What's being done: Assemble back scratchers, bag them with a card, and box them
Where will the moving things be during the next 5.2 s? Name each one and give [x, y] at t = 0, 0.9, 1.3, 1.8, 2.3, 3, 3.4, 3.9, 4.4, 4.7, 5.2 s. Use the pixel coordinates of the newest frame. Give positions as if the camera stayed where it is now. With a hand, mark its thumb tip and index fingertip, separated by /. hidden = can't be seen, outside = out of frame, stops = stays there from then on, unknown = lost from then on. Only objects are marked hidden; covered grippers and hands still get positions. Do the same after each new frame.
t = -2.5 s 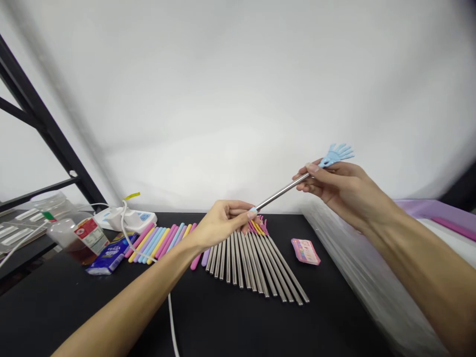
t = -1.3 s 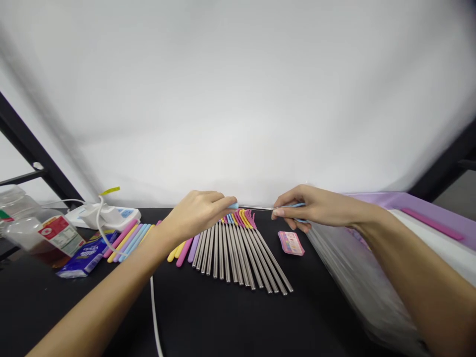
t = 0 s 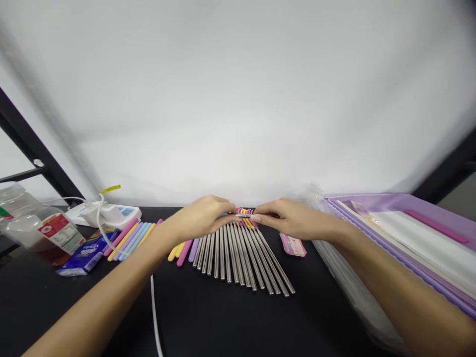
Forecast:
blue telescopic back scratcher: [245, 215] [251, 208] [241, 206] [232, 200] [216, 195] [231, 198] [234, 199] [250, 201] [246, 209] [252, 217] [250, 198]
left hand: [238, 217]/[232, 220] [244, 211]/[232, 214] [234, 200]/[221, 207] [221, 194]/[210, 202] [214, 198]/[203, 201] [228, 198]/[216, 202] [222, 193]/[209, 204] [214, 186]/[200, 207] [221, 196]/[207, 218] [238, 201]/[222, 216] [212, 202]/[216, 201]
right hand: [256, 219]/[265, 231] [253, 214]/[275, 224] [256, 212]/[285, 217] [269, 207]/[296, 210] [282, 204]/[309, 210] [282, 205]/[307, 211] [282, 206]/[311, 211] [284, 205]/[310, 209] [270, 204]/[279, 214] [246, 227]/[269, 231] [271, 203]/[290, 217]

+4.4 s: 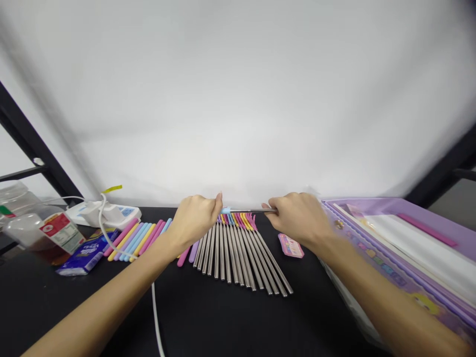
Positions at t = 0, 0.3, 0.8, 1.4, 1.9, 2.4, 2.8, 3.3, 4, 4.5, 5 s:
blue telescopic back scratcher: [247, 210] [252, 218] [250, 200] [250, 204] [252, 199] [246, 201] [245, 200] [197, 203] [210, 201] [266, 202] [273, 206]
left hand: [223, 197]/[208, 219] [240, 202]/[224, 217] [213, 202]/[217, 202] [227, 203]/[238, 200] [234, 203]/[249, 192] [231, 200]/[243, 194] [228, 201]/[246, 193] [232, 204]/[245, 199] [231, 201]/[242, 197] [216, 204]/[220, 202] [230, 211]/[223, 208]
right hand: [270, 206]/[278, 215] [247, 228]/[269, 232] [271, 205]/[289, 218] [259, 208]/[278, 220] [270, 202]/[285, 212] [287, 210]/[298, 220] [291, 212]/[299, 220] [276, 211]/[283, 221] [275, 214]/[274, 219] [278, 203]/[301, 212] [271, 211]/[292, 215]

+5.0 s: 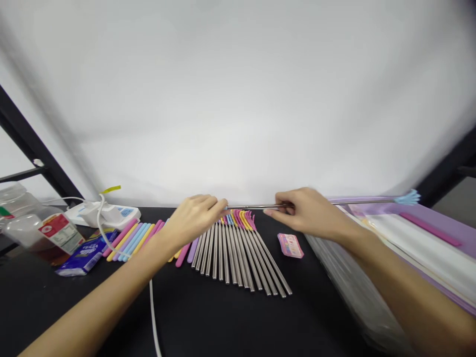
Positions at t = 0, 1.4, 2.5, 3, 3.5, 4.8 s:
blue telescopic back scratcher: [271, 206] [248, 208] [249, 205] [249, 199] [253, 212] [279, 227]
left hand: [228, 211]/[221, 209] [224, 210]/[220, 207] [218, 211]/[213, 220] [200, 197]/[196, 200] [247, 216]/[238, 227] [283, 232]/[278, 235]
right hand: [269, 211]/[290, 216] [280, 207]/[294, 219] [287, 208]/[285, 208] [300, 210]/[308, 219] [264, 218]/[263, 224] [331, 228]/[352, 233]

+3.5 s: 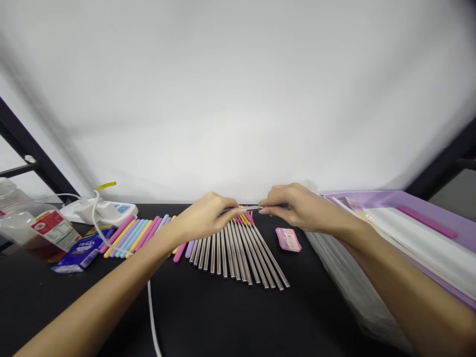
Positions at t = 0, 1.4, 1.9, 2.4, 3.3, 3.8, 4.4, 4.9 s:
blue telescopic back scratcher: [250, 207] [276, 221] [279, 219] [272, 217] [285, 194] [301, 213] [263, 201] [247, 197]
clear plastic sleeve: hidden hidden hidden [342, 254] [250, 199] [219, 185] [236, 190] [226, 183]
left hand: [244, 211]/[235, 223] [280, 227]/[275, 230] [286, 226]/[278, 231] [282, 208]/[283, 216] [253, 200]/[239, 172] [245, 193]/[234, 179] [270, 195]/[263, 191] [243, 180]/[239, 176]
right hand: [261, 213]/[260, 219] [328, 222]/[349, 226] [346, 220]/[352, 225] [306, 204]/[313, 211] [289, 207]/[285, 219] [312, 216]/[308, 218] [275, 211]/[280, 201] [292, 235]/[290, 222]

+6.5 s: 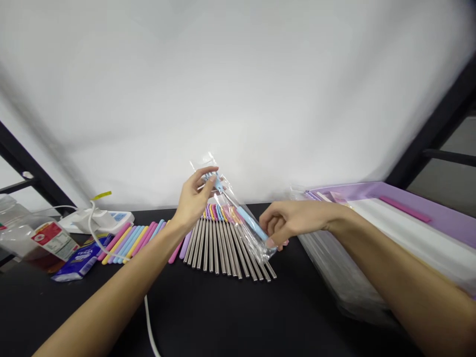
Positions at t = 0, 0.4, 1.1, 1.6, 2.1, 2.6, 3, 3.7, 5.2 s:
blue telescopic back scratcher: [238, 208] [263, 254] [263, 264] [256, 277] [255, 287] [251, 293] [249, 296] [249, 295] [257, 246]
clear plastic sleeve: [237, 208] [263, 261] [263, 266] [257, 277] [257, 286] [251, 290] [249, 291] [249, 291] [259, 253]
pink label card: hidden hidden hidden [274, 233] [275, 199] [251, 195] [252, 197] [251, 209] [225, 186]
left hand: [220, 176]/[220, 169] [246, 208]/[240, 183] [246, 203]/[240, 187] [252, 216]/[245, 213] [251, 226]/[250, 199] [256, 229]/[252, 194] [256, 231]/[250, 191] [257, 230]/[247, 193] [234, 196]/[219, 178]
right hand: [271, 254]/[271, 248] [250, 233]/[261, 235] [259, 233]/[269, 234] [282, 246]/[275, 227] [277, 212]/[277, 203] [257, 195]/[249, 197] [254, 196]/[246, 198] [256, 209]/[260, 207] [243, 219]/[259, 215]

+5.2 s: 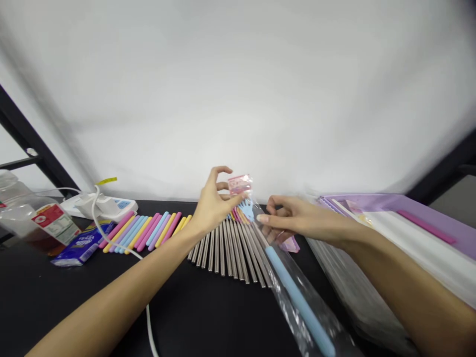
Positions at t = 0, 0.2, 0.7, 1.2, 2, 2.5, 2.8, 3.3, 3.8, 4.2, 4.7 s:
blue telescopic back scratcher: [271, 253] [273, 231] [418, 223] [398, 254] hidden hidden hidden hidden hidden hidden hidden
clear plastic sleeve: [274, 260] [274, 237] [413, 222] [398, 254] hidden hidden hidden hidden hidden hidden hidden
pink label card: [239, 184] [231, 170] [362, 165] [356, 204] hidden hidden hidden hidden hidden hidden hidden
metal rod with pink claw: hidden hidden [266, 249] [266, 249] [266, 249] [266, 249] [266, 249] [266, 247] [267, 247] [259, 231] [259, 182]
pink handle grip: [183, 236] [183, 236] [183, 236] [183, 236] [183, 236] [183, 236] [183, 236] [183, 236] [183, 236] [179, 234] [219, 238]
left hand: [249, 195]/[232, 175] [243, 179]/[224, 164] [370, 227]/[369, 218] [401, 243]/[395, 238] [212, 208]/[215, 213] [164, 220]/[175, 220] [185, 228]/[195, 224] [186, 222]/[194, 218] [182, 231]/[192, 222] [187, 225]/[193, 211] [237, 231]/[243, 226]
right hand: [257, 221]/[274, 219] [260, 223]/[268, 216] [396, 213]/[393, 197] [399, 254]/[385, 238] [263, 213]/[265, 209] [229, 221]/[233, 218] [248, 219]/[249, 217] [259, 229]/[256, 223] [261, 231]/[257, 225] [251, 214]/[250, 207] [261, 170]/[261, 168]

